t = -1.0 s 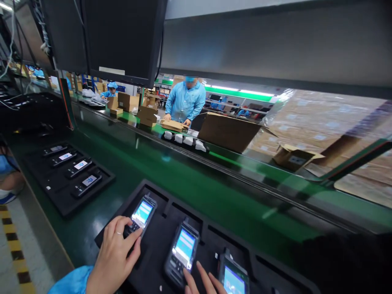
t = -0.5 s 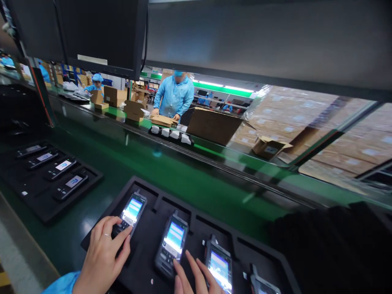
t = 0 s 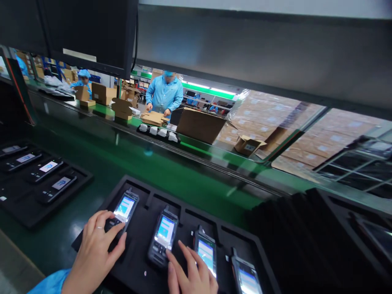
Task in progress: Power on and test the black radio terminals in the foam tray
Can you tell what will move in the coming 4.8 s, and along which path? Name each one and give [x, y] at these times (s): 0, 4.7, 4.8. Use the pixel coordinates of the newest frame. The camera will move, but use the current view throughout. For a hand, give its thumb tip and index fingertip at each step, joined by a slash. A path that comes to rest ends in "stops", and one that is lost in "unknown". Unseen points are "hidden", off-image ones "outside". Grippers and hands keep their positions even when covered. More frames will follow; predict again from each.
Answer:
left hand: [121, 230]/[124, 221] outside/[213, 293] outside/[212, 292]

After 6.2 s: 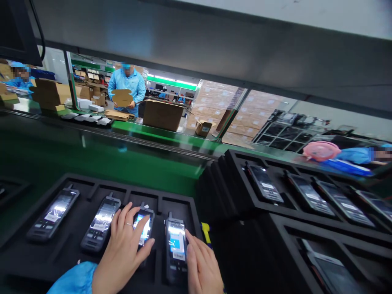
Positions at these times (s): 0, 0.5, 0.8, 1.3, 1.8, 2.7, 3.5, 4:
left hand: [146, 235]/[149, 218] [144, 237]/[147, 219] [139, 242]/[142, 226] [139, 244]/[143, 233] [141, 256]/[146, 248] [134, 254]/[145, 245] [133, 256]/[142, 247] [131, 254]/[140, 248]
right hand: [188, 250]/[184, 233] [190, 254]/[184, 241] [186, 255]/[181, 244] [190, 255]/[184, 243] [190, 253]/[186, 241] [154, 233]/[151, 221] [156, 234]/[151, 221] [154, 238]/[146, 230]

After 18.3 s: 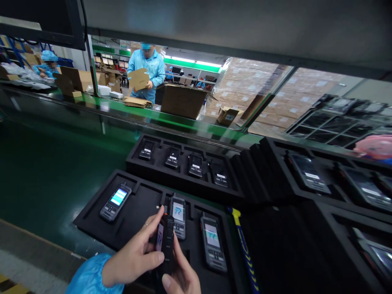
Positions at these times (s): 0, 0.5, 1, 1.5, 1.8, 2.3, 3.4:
black radio terminal: [165, 247] [162, 231] [148, 206] [146, 208] stops
black radio terminal: [178, 217] [178, 217] [178, 217] [173, 225] [164, 230] [163, 235] [162, 244]
left hand: [164, 252]/[161, 208] [164, 237]/[156, 201] [163, 209]/[160, 189] [171, 213]/[161, 201] [165, 219]/[159, 201] [163, 231]/[157, 203] [164, 260]/[160, 209]
right hand: [170, 272]/[166, 235] [173, 257]/[174, 229] [177, 234]/[185, 219] [171, 242]/[178, 225] [168, 255]/[164, 249] [169, 256]/[171, 232] [163, 269]/[170, 238]

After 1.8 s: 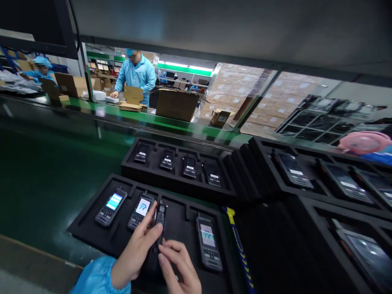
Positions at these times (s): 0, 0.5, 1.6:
black radio terminal: [158, 231] [156, 236] [156, 245]
left hand: [159, 221]/[154, 204] [157, 232]/[152, 206] [157, 261]/[155, 211]
right hand: [162, 256]/[159, 250] [163, 257]/[165, 233] [157, 270]/[165, 239]

